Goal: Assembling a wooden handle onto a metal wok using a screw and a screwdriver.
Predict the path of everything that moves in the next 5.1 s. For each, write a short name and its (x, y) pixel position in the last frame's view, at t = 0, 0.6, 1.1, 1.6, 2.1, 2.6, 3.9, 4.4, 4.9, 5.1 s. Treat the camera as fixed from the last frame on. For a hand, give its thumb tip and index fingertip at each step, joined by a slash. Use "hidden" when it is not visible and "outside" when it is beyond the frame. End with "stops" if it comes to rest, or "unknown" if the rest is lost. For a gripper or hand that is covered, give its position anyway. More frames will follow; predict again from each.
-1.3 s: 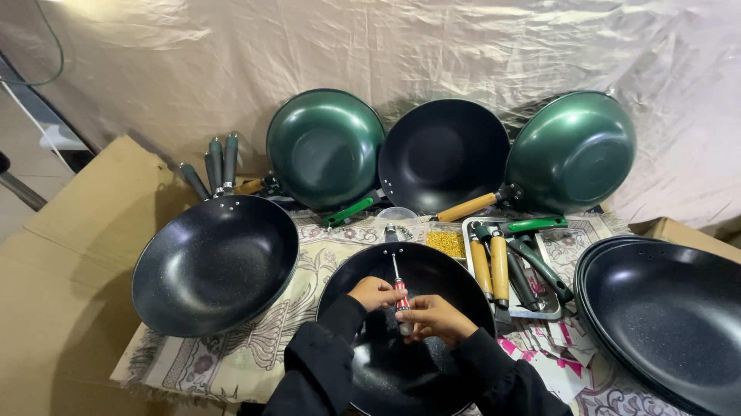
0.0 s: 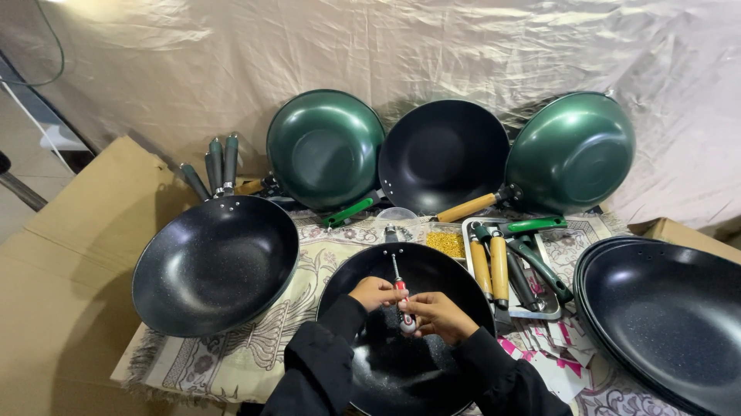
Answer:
red and white screwdriver: (402, 296) (405, 295) (405, 295) (405, 293) (407, 292) (406, 291) (428, 278) (497, 255) (516, 267) (514, 269)
left hand: (409, 293)/(399, 302) (409, 295)/(404, 300) (410, 293)/(397, 302) (407, 290)/(406, 299) (409, 290)/(404, 296) (408, 289)/(406, 295) (431, 276)/(423, 279) (497, 263)/(490, 248) (516, 277)/(509, 278) (516, 274)/(508, 273)
right hand: (399, 304)/(399, 310) (398, 310)/(402, 311) (398, 308)/(401, 310) (401, 301)/(405, 310) (400, 299)/(409, 308) (403, 294)/(400, 306) (416, 290)/(427, 291) (490, 275)/(498, 274) (512, 285)/(519, 284) (511, 286)/(517, 277)

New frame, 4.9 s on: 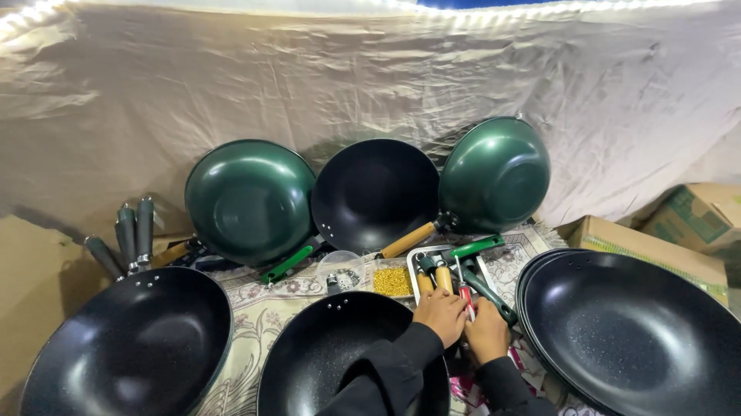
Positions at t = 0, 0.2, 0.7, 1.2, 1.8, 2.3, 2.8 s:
black wok with metal handle bracket: (351, 370) (351, 370) (349, 375) (333, 382) (329, 379) (324, 379) (323, 379)
left hand: (467, 310)/(461, 310) (466, 308)/(460, 306) (418, 309)/(397, 278) (427, 355)/(426, 327) (395, 317)/(375, 291) (410, 332)/(397, 312) (406, 336)/(404, 329)
right hand: (466, 315)/(473, 312) (465, 315)/(470, 304) (449, 309)/(450, 299) (430, 319)/(426, 310) (410, 343)/(418, 349) (424, 321)/(420, 308) (424, 325)/(423, 324)

